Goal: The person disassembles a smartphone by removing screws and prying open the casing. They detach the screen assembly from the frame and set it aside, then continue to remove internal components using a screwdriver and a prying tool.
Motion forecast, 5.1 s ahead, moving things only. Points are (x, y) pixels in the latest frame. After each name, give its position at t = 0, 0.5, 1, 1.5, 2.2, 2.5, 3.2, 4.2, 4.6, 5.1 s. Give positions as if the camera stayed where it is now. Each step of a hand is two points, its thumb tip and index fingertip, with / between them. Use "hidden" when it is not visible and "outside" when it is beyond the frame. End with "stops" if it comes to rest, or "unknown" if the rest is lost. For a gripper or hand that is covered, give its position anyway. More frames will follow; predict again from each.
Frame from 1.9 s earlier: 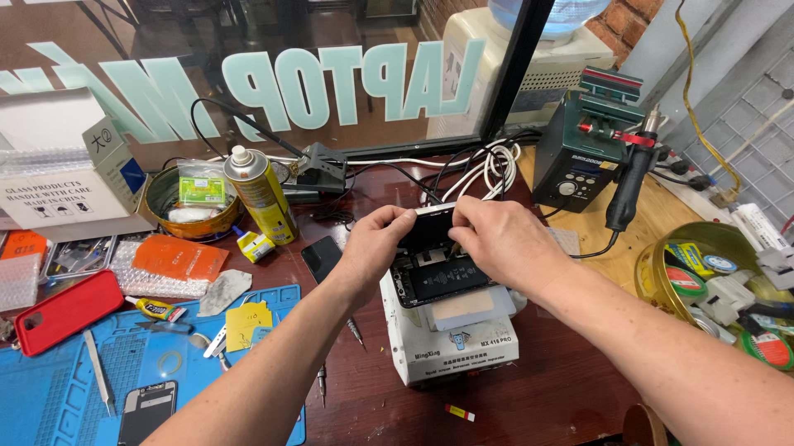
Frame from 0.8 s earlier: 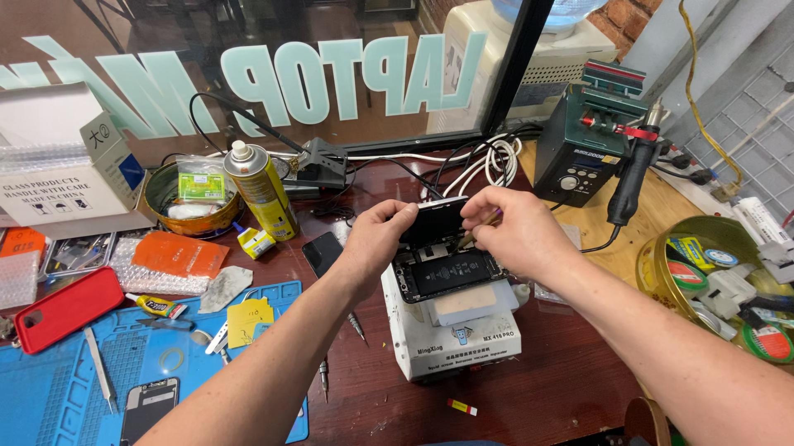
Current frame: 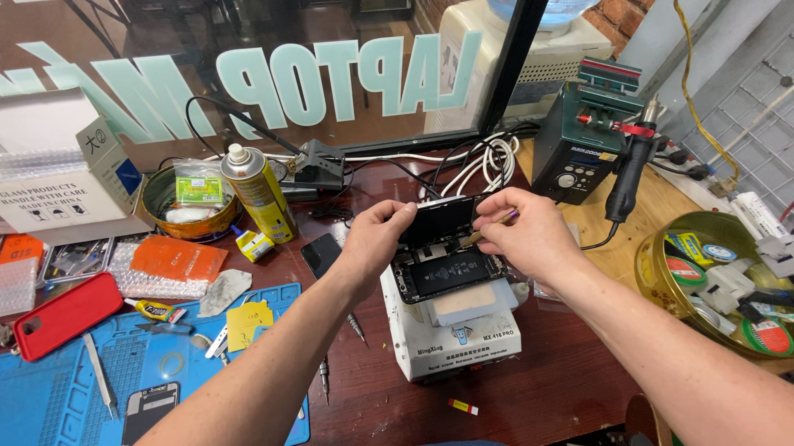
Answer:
black phone screen assembly: (437, 222) (436, 221) (437, 224) (435, 228) (436, 232) (438, 230) (426, 237) (436, 228) stops
slim brass screwdriver with purple cap: (489, 229) (488, 230) (491, 184) (472, 190) (472, 194) (487, 218) (477, 233) (479, 227) (508, 245) (492, 251)
right hand: (484, 224)/(477, 213) (483, 227)/(478, 213) (493, 172)/(495, 162) (475, 176)/(475, 167) (474, 178)/(473, 170) (485, 199)/(478, 192) (474, 216)/(470, 216) (478, 209)/(477, 207) (504, 240)/(503, 241) (490, 259)/(482, 246)

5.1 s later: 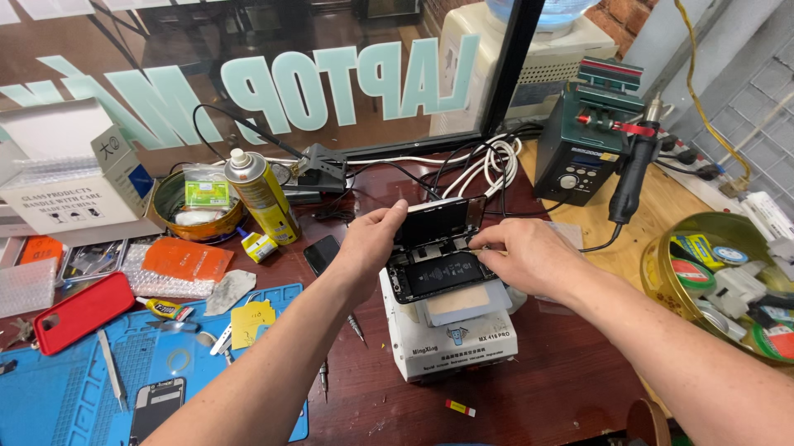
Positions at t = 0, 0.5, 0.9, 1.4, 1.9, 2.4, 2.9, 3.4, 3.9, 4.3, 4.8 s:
black phone screen assembly: (431, 223) (433, 223) (436, 222) (438, 222) (444, 247) (438, 253) (440, 230) (437, 228) (439, 228) (441, 234) (449, 241)
slim brass screwdriver with purple cap: (486, 250) (485, 257) (485, 259) (489, 228) (493, 196) (463, 206) (479, 238) (470, 264) (465, 220) (460, 179) (459, 187)
left hand: (403, 203)/(417, 222) (404, 204)/(416, 222) (404, 203)/(416, 219) (405, 203)/(417, 220) (426, 249)/(429, 246) (425, 253)/(427, 248) (413, 214)/(423, 229) (407, 212)/(422, 230) (409, 213)/(421, 230) (416, 229)/(425, 243) (425, 247)/(428, 248)
right hand: (484, 258)/(477, 245) (480, 263)/(466, 248) (476, 266)/(466, 252) (476, 264)/(460, 249) (504, 206)/(493, 188) (471, 215)/(452, 212) (484, 246)/(468, 241) (462, 270)/(450, 254) (460, 266)/(443, 248) (487, 189)/(463, 172) (452, 200)/(432, 200)

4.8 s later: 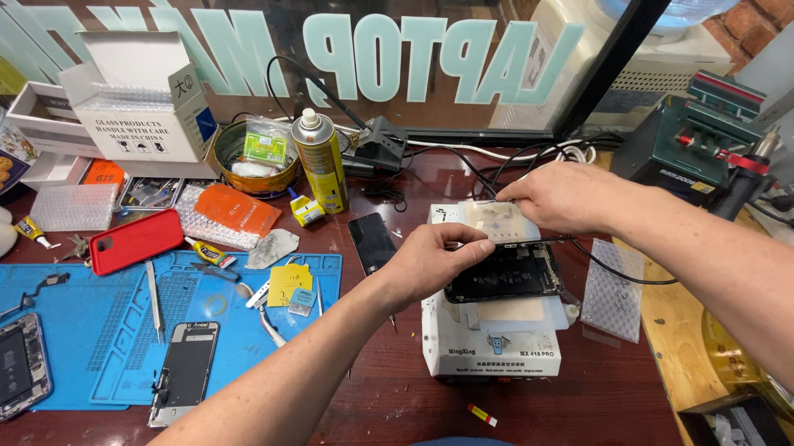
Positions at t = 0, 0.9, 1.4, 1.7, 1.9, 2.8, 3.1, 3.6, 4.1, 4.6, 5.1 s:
black phone screen assembly: (509, 245) (501, 248) (509, 267) (502, 269) (502, 269) (502, 269) (502, 269) (506, 265) (509, 264) (509, 232) (505, 227)
slim brass screwdriver with purple cap: (543, 193) (531, 203) (537, 210) (534, 208) (535, 204) (578, 211) (580, 213) (591, 273) (628, 287) (594, 360) (592, 370)
left hand: (489, 248)/(488, 248) (486, 246)/(487, 247) (487, 310)/(489, 257) (498, 217)/(498, 198) (500, 213)/(502, 205) (492, 207)/(495, 204) (486, 191)/(477, 191) (484, 298)/(492, 248) (489, 287)/(489, 253) (492, 215)/(493, 229) (488, 202)/(495, 226)
right hand: (524, 203)/(500, 199) (529, 211)/(517, 205) (538, 218)/(531, 210) (535, 218)/(527, 210) (534, 212)/(524, 205) (568, 223)/(560, 217) (569, 225)/(567, 220) (567, 284)/(560, 274) (616, 265)/(603, 269) (584, 338)/(591, 336) (577, 267)/(577, 254)

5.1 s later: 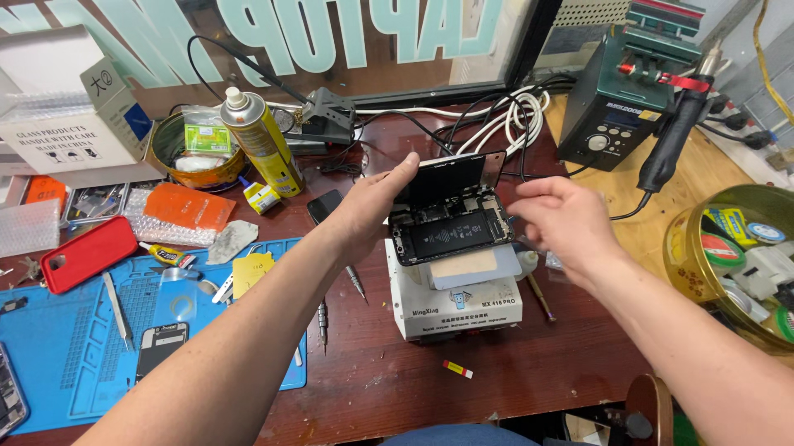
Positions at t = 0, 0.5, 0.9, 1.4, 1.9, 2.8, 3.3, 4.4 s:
left hand: (413, 157)/(432, 181) (400, 157)/(421, 177) (414, 184)/(420, 182) (414, 184)/(421, 186) (414, 185)/(419, 184) (408, 186)/(415, 183) stops
right hand: (518, 210)/(519, 197) (465, 207)/(467, 185) (453, 209)/(448, 194) (456, 215)/(443, 198) (457, 211)/(456, 199) (433, 214)/(425, 204) (440, 217)/(419, 202) (440, 222)/(413, 203)

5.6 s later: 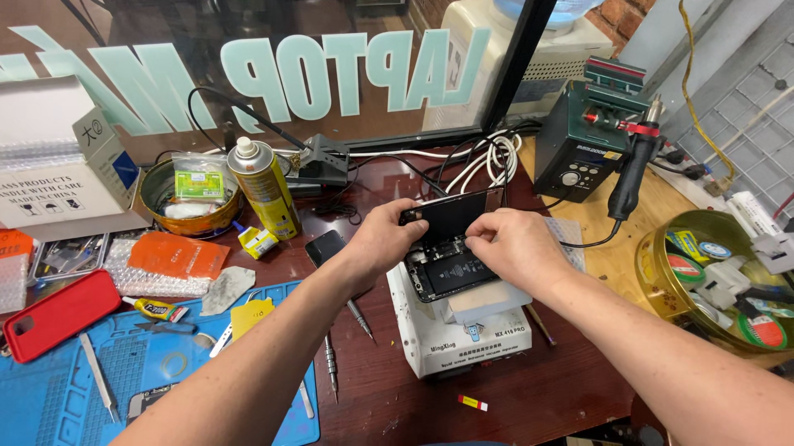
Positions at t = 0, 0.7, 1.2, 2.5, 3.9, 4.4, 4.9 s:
right hand: (471, 242)/(472, 237) (461, 251)/(464, 248) (461, 245)/(462, 242) (456, 247)/(460, 247) (457, 253)/(462, 249) (460, 247)/(462, 245) (453, 255)/(460, 250)

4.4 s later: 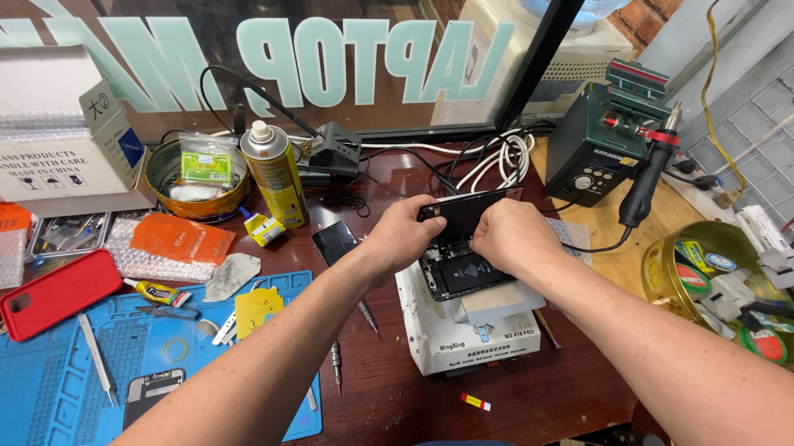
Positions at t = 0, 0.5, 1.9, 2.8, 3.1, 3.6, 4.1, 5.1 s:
black phone screen assembly: (468, 213) (467, 209) (532, 184) (562, 204) (574, 199) (516, 255) (493, 268) (532, 293)
open phone body with battery: (470, 268) (470, 268) (470, 268) (472, 257) (471, 255) (398, 255) (395, 263) (441, 235)
left hand: (445, 219)/(449, 221) (444, 221)/(448, 222) (419, 243)/(418, 250) (459, 292)/(445, 283) (451, 277)/(444, 268) (363, 257)/(371, 239) (353, 256)/(367, 238) (449, 261)/(452, 242)
right hand: (480, 245)/(481, 244) (472, 253)/(480, 248) (590, 179)/(582, 185) (612, 210)/(599, 216) (626, 209)/(614, 213) (565, 245)/(553, 246) (533, 260)/(520, 261) (498, 229)/(467, 231)

